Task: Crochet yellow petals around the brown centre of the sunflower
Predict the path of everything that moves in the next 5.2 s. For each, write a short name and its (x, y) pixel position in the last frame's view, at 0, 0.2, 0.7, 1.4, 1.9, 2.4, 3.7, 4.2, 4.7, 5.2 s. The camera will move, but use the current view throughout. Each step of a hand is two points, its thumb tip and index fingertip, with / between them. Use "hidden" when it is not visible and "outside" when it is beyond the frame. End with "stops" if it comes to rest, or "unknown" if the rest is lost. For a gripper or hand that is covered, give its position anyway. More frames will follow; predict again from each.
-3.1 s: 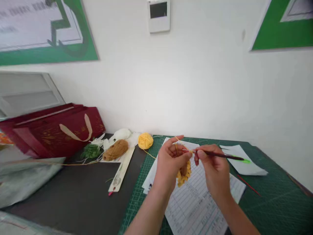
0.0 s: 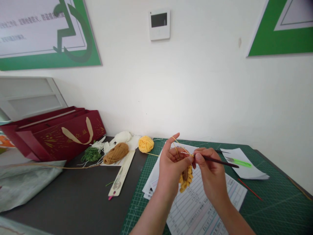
dark-handled crochet hook: (212, 160) (213, 164) (214, 161) (216, 155) (212, 152) (209, 154) (214, 149) (213, 149) (216, 151) (216, 175)
left hand: (199, 156)/(179, 135) (199, 157)/(179, 136) (200, 161)/(184, 139) (201, 166)/(187, 136) (205, 171)/(195, 139) (199, 161)/(178, 133) (198, 167)/(187, 145) (198, 168)/(186, 145) (197, 169)/(189, 149) (196, 163)/(187, 146)
right hand: (197, 153)/(197, 159) (196, 157)/(197, 158) (199, 157)/(199, 157) (207, 156)/(203, 157) (208, 147)/(206, 159) (197, 152)/(197, 156) (203, 150)/(203, 153) (203, 150)/(202, 153) (205, 155)/(203, 157) (195, 166)/(193, 169)

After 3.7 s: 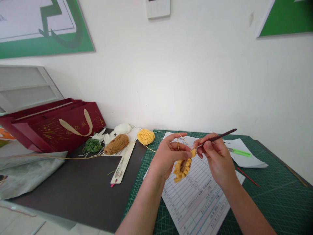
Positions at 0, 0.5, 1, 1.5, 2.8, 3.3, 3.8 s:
dark-handled crochet hook: (215, 138) (214, 138) (217, 140) (216, 164) (210, 169) (216, 141) (209, 146)
left hand: (197, 157)/(187, 135) (197, 157)/(186, 135) (197, 159)/(188, 139) (196, 152)/(187, 137) (186, 139)/(186, 135) (196, 164)/(196, 140) (198, 156)/(191, 138)
right hand: (204, 139)/(203, 143) (203, 140)/(202, 143) (205, 144)/(203, 146) (195, 155)/(193, 158) (194, 149)/(195, 151) (210, 141)/(207, 146) (194, 146)/(193, 147)

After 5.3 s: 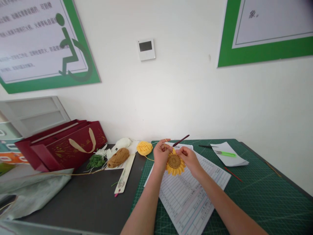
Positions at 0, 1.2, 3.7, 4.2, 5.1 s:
yellow and brown crocheted sunflower: (175, 162) (170, 156) (171, 154) (171, 152) (174, 152)
dark-handled crochet hook: (179, 142) hidden hidden hidden (187, 139)
right hand: (174, 151)/(174, 147) (171, 154)/(169, 152) (173, 152)/(169, 149) (174, 150)/(171, 146) (177, 136)/(175, 132)

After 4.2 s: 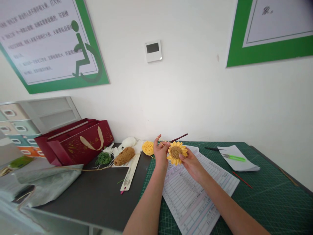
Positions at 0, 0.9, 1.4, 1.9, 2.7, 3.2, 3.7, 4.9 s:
yellow and brown crocheted sunflower: (177, 153) (180, 153) (178, 134) (173, 141) (191, 135) (190, 136) (189, 134) (188, 137)
dark-handled crochet hook: hidden (194, 141) (200, 114) (193, 115) (211, 107) (209, 108) (211, 107) (204, 109)
right hand: (180, 151)/(177, 147) (183, 137)/(181, 133) (185, 112)/(186, 113) (179, 118)/(179, 119) (198, 108)/(199, 112) (197, 109)/(197, 112) (200, 106)/(200, 110) (194, 110)/(194, 114)

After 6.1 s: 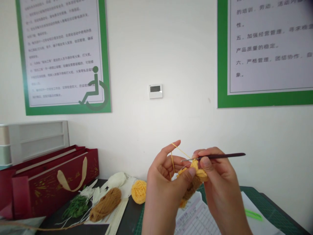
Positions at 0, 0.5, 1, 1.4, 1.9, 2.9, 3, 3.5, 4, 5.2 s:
yellow and brown crocheted sunflower: (192, 182) (189, 184) (188, 203) (184, 203) (182, 203) (190, 195) (189, 184) (182, 199) (186, 207) (185, 200)
dark-handled crochet hook: (215, 157) (226, 192) (212, 157) (217, 156) (234, 162) (209, 199) (211, 195) (213, 158) (207, 187) (218, 195)
left hand: (198, 168)/(178, 142) (196, 170)/(175, 144) (204, 179)/(184, 148) (204, 179)/(186, 155) (202, 178)/(186, 158) (196, 167)/(172, 143) (190, 165)/(167, 140) (195, 178)/(177, 143) (204, 183)/(186, 150) (195, 172)/(178, 145)
right hand: (202, 154)/(201, 156) (192, 172)/(190, 169) (204, 159)/(200, 162) (211, 159)/(205, 162) (211, 166)/(208, 170) (199, 174)/(194, 183) (198, 174)/(192, 177) (204, 155)/(205, 171) (198, 176)/(195, 187) (193, 172)/(189, 175)

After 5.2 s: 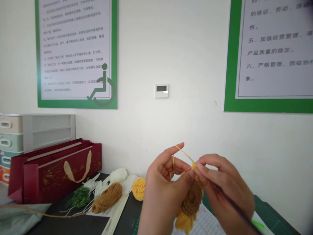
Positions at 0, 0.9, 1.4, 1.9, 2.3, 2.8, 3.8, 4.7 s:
yellow and brown crocheted sunflower: (191, 199) (190, 195) (187, 198) (188, 191) (193, 194) (195, 198) (189, 200) (185, 204)
dark-handled crochet hook: (226, 197) (225, 158) (250, 175) (242, 192) (242, 190) (236, 192) (218, 201) (230, 158)
left hand: (202, 172)/(185, 145) (202, 179)/(185, 152) (199, 179)/(185, 153) (198, 168)/(177, 145) (193, 162)/(184, 146) (207, 177)/(186, 145) (202, 172)/(179, 143) (199, 178)/(184, 147)
right hand: (200, 173)/(196, 175) (217, 160)/(212, 163) (216, 176)/(212, 179) (203, 174)/(204, 175) (203, 173)/(205, 176) (201, 171)/(204, 175) (203, 174)/(197, 179) (217, 160)/(211, 169)

